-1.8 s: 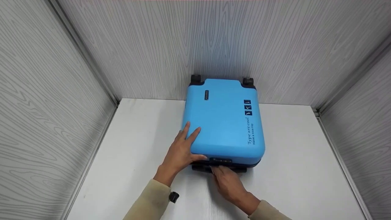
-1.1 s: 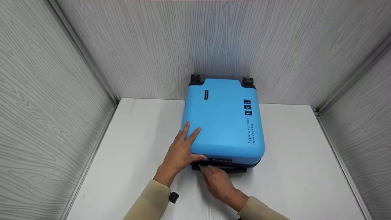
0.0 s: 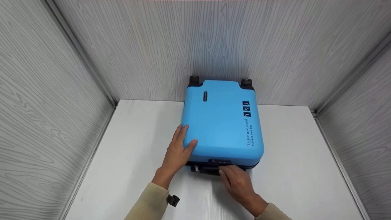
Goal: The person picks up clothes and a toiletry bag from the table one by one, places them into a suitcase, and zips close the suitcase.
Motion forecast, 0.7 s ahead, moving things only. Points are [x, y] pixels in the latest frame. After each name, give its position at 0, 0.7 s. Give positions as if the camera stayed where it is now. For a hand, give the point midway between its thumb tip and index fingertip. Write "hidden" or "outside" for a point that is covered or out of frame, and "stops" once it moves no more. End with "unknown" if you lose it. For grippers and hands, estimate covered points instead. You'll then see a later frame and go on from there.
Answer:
right hand: [217, 165] [251, 136]

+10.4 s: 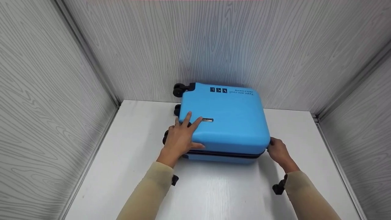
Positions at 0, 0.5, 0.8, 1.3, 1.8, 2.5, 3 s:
right hand: [262, 138] [264, 145] [264, 145] [264, 148] [263, 152] [262, 154] [259, 154]

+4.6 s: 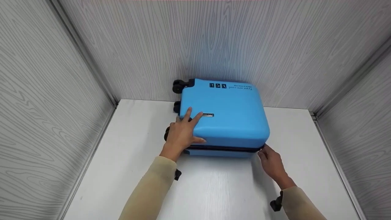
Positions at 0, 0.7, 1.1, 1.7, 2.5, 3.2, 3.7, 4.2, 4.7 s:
right hand: [257, 150] [251, 151] [247, 152] [246, 153] [237, 153] [229, 153] [222, 152] [217, 153] [212, 153]

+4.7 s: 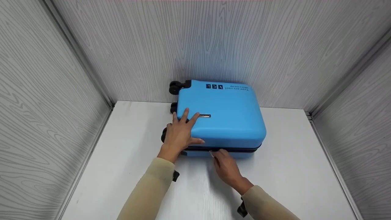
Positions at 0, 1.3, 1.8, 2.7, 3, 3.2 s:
right hand: [210, 153] [207, 153] [202, 152] [199, 152] [219, 147] [237, 138]

